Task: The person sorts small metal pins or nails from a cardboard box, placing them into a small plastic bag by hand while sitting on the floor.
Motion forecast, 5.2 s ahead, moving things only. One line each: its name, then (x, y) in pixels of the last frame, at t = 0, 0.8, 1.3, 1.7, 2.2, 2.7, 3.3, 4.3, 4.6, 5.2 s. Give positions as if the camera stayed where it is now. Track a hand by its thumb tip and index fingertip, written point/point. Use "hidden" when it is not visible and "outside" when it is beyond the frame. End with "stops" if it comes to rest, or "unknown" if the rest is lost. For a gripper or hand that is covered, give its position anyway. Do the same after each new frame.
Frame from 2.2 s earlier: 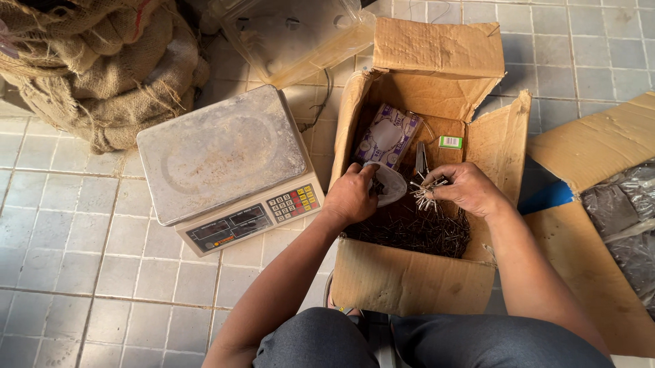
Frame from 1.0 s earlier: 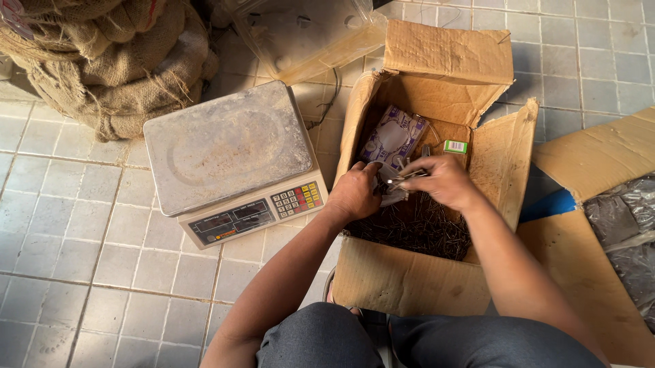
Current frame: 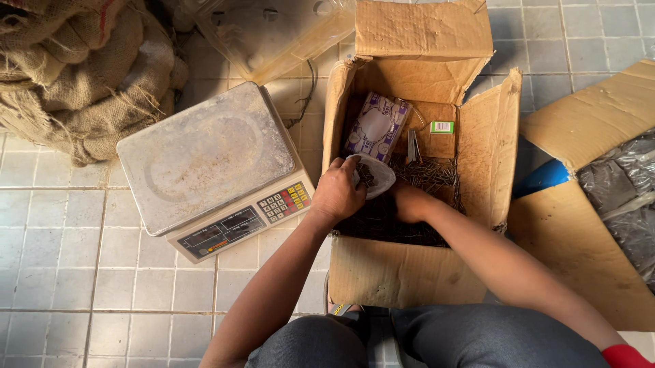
bunch of small metal nails: hidden hidden (413, 204) (423, 198) (427, 193) (421, 182) (373, 169) hidden hidden hidden
right hand: (396, 214)/(397, 201) (400, 237)/(401, 233) (418, 216)/(409, 193) (421, 208)/(421, 192) (424, 202)/(424, 191) (426, 191)/(422, 175) (368, 176)/(369, 165) (398, 165)/(404, 174) (402, 172)/(400, 178) (416, 210)/(409, 188)

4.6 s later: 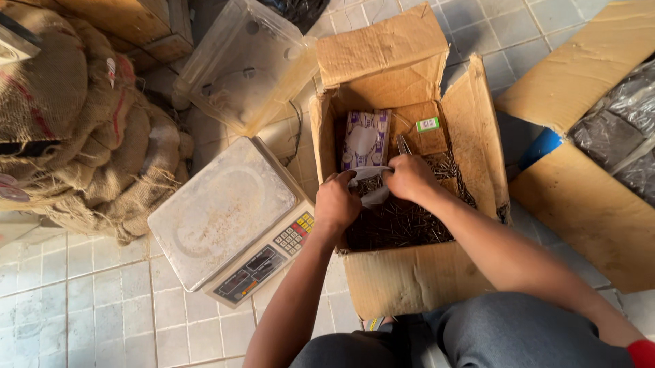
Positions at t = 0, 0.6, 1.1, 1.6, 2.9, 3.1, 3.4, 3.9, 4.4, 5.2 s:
small clear plastic bag: (370, 185) (372, 190) (371, 189) (370, 191) (354, 195) (353, 194) (364, 190) stops
bunch of small metal nails: hidden hidden hidden (425, 205) (359, 185) (354, 187) hidden hidden hidden hidden
left hand: (352, 190)/(355, 176) (359, 200)/(356, 181) (358, 201)/(354, 182) (358, 204)/(355, 181) stops
right hand: (386, 181)/(387, 186) (417, 211)/(406, 191) (431, 225)/(434, 222) (431, 213)/(421, 198) (356, 196)/(353, 185) (359, 194)/(345, 180) (382, 159)/(374, 156) (407, 225)/(404, 218) (415, 243)/(418, 236) (414, 208)/(401, 198)

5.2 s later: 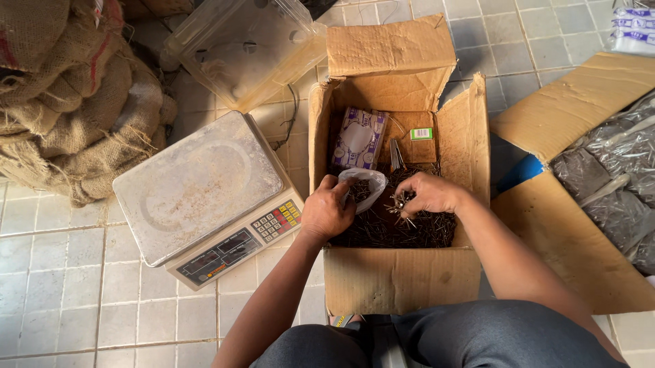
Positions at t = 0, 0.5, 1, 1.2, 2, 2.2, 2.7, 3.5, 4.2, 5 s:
bunch of small metal nails: (402, 205) (414, 198) (386, 176) (363, 174) hidden hidden hidden hidden hidden hidden
bunch of small metal nails: hidden hidden hidden hidden hidden hidden hidden (405, 210) (413, 194) (374, 176)
left hand: (351, 201)/(355, 181) (351, 202)/(349, 179) (350, 202)/(347, 176) (349, 200)/(343, 174) (350, 196)/(345, 177) (346, 190)/(345, 178) stops
right hand: (407, 213)/(394, 200) (415, 209)/(406, 197) (388, 191)/(377, 178) (363, 186)/(356, 174) (397, 177)/(393, 171) (391, 220)/(388, 208) (387, 249)/(387, 242) (406, 224)/(399, 215) (414, 205)/(409, 195) (375, 192)/(369, 182)

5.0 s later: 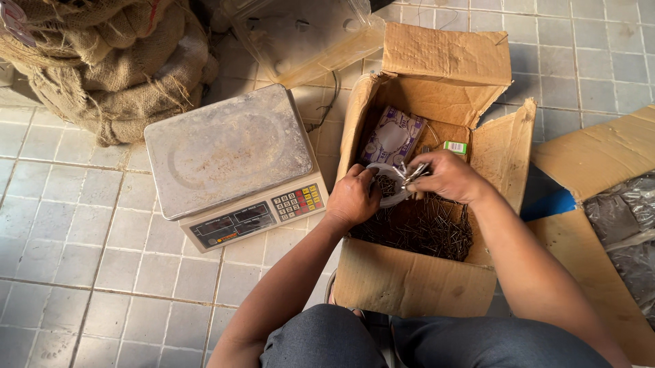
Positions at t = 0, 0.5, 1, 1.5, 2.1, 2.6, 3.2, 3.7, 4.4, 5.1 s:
small clear plastic bag: (388, 185) (380, 184) (409, 187) (406, 187) (408, 190) (407, 192) (404, 194) (404, 196) (405, 192) (398, 191)
bunch of small metal nails: (412, 176) (383, 180) hidden hidden hidden hidden hidden hidden hidden hidden
bunch of small metal nails: hidden hidden hidden hidden hidden hidden hidden hidden (459, 200) (403, 185)
left hand: (376, 187)/(377, 173) (377, 187)/(376, 171) (397, 189)/(403, 178) (387, 184)/(398, 173) (388, 186)/(394, 178) (389, 190)/(392, 182) (381, 195)/(382, 186) (382, 196)/(382, 187) (393, 207)/(392, 175) (397, 206)/(393, 174)
right hand: (410, 192)/(406, 181) (384, 186)/(379, 175) (422, 181)/(417, 185) (425, 191)/(420, 193) (431, 225)/(431, 207) (423, 243)/(424, 238) (435, 246)/(436, 241) (452, 237)/(446, 229) (461, 207)/(458, 193) (403, 195)/(395, 178)

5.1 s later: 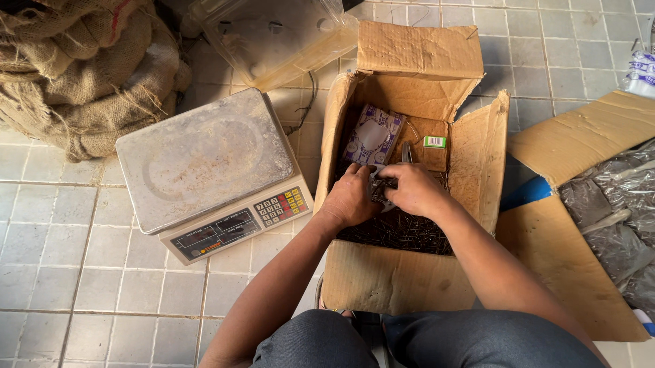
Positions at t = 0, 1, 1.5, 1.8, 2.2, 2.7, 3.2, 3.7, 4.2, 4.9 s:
small clear plastic bag: (380, 189) (380, 186) (381, 186) (381, 186) (381, 187) (382, 186) (382, 187) (382, 187) (366, 182) (381, 188)
bunch of small metal nails: hidden hidden hidden hidden (421, 209) (434, 195) (438, 193) (428, 177) (370, 181) hidden
right hand: (384, 192)/(375, 176) (412, 226)/(408, 211) (410, 244)/(414, 245) (413, 240)/(411, 236) (421, 221)/(418, 207) (424, 205)/(426, 193) (432, 196)/(434, 189) (423, 183)/(420, 174) (374, 188)/(364, 172) (395, 224)/(388, 203)

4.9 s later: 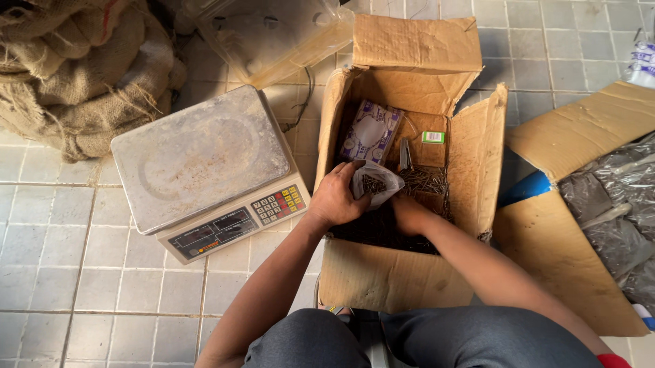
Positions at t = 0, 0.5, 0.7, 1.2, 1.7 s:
right hand: (393, 220)/(385, 199) (392, 242)/(396, 238) (398, 242)/(396, 241) (410, 248)/(400, 245) (409, 213)/(407, 201)

